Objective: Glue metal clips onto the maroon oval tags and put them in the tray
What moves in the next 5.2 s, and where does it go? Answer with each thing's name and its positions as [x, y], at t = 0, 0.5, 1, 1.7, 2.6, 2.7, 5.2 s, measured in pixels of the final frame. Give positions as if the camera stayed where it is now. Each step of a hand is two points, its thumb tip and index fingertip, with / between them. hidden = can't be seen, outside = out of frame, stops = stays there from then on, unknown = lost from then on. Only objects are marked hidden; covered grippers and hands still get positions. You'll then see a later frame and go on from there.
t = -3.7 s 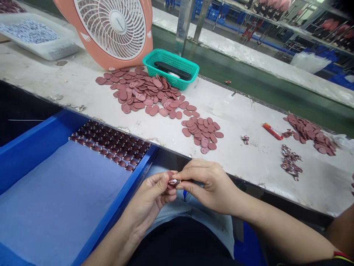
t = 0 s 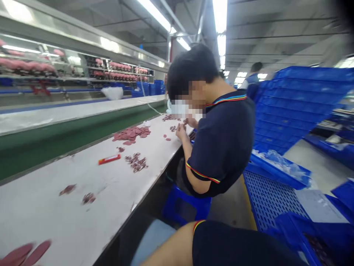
translucent glue bottle: hidden hidden outside outside outside outside [4, 243]
small metal clip: hidden hidden hidden outside outside outside [41, 160]

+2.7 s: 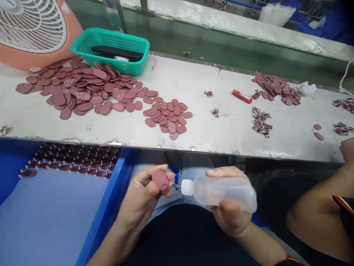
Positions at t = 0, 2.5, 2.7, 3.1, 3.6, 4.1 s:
translucent glue bottle: [221, 193] [195, 88] stops
maroon oval tag: [160, 179] [143, 152] [146, 164] [144, 178] stops
small metal clip: [186, 53] [239, 36] [185, 101] [134, 175] [137, 177] [132, 182]
left hand: [159, 183]/[165, 168] [142, 149]/[145, 145] [140, 159]/[151, 154] [138, 175]/[155, 169] [141, 172]/[156, 169] [139, 172]/[152, 175]
right hand: [227, 203]/[211, 173] [237, 41]/[231, 39] [193, 111]/[190, 109] [155, 179]/[151, 172] [155, 180]/[150, 175] [152, 180]/[147, 181]

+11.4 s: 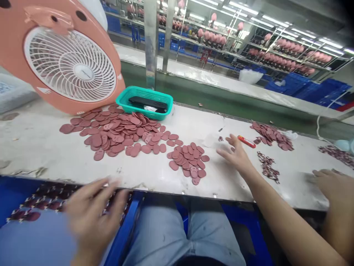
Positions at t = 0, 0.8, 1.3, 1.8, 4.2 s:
translucent glue bottle: [212, 140] [226, 179] [220, 199] [210, 205] [251, 241]
maroon oval tag: hidden [182, 189] [200, 223] [188, 230] [186, 235]
left hand: [142, 193]/[140, 176] [180, 196]/[185, 188] [198, 214]/[193, 206] [192, 235]/[186, 218] [187, 242]/[184, 220]
right hand: [217, 147]/[228, 134] [215, 187]/[212, 179] [205, 219]/[205, 199] [206, 209]/[199, 193] [250, 250]/[228, 216]

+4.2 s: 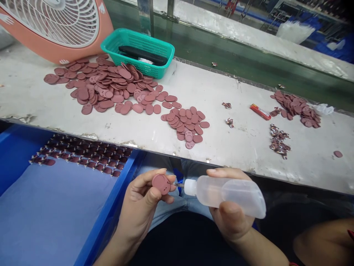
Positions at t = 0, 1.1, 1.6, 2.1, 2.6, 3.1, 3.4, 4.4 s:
translucent glue bottle: [227, 195] [209, 98] [205, 94] stops
maroon oval tag: [161, 184] hidden hidden [158, 158] [163, 188] [162, 187] [161, 188] [156, 194]
small metal clip: [214, 64] [214, 64] [258, 58] [306, 17] [174, 184] [167, 188] [165, 187] [161, 204]
right hand: [224, 204]/[210, 174] [205, 97]/[209, 88] [241, 63]/[245, 62] [269, 46]/[259, 54] [177, 184]/[171, 179] [170, 186]/[165, 184] [171, 185]/[165, 183] [168, 201]/[159, 201]

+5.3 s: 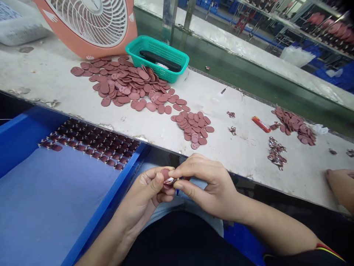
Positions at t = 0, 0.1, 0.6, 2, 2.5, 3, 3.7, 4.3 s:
translucent glue bottle: [216, 100] [216, 100] [216, 100] [216, 100] [216, 100] [216, 100] [237, 100] [181, 151]
maroon oval tag: [166, 176] [166, 175] [164, 177] [53, 156] [58, 151] stops
small metal clip: [170, 181] [170, 177] [167, 181] [44, 157] [49, 152] [49, 151] [50, 148] [50, 148]
maroon oval tag: hidden hidden hidden hidden hidden hidden [151, 136] [160, 166]
small metal clip: [207, 68] [207, 68] [207, 68] hidden hidden [234, 130] stops
left hand: [169, 174]/[172, 174] [166, 172]/[171, 171] [166, 178]/[169, 174] [50, 156]/[52, 159] [62, 149]/[57, 152] [50, 140]/[34, 135] [147, 144]/[152, 136] [165, 171]/[163, 158]
right hand: [175, 188]/[169, 177] [175, 192]/[171, 164] [172, 184]/[166, 181] unknown

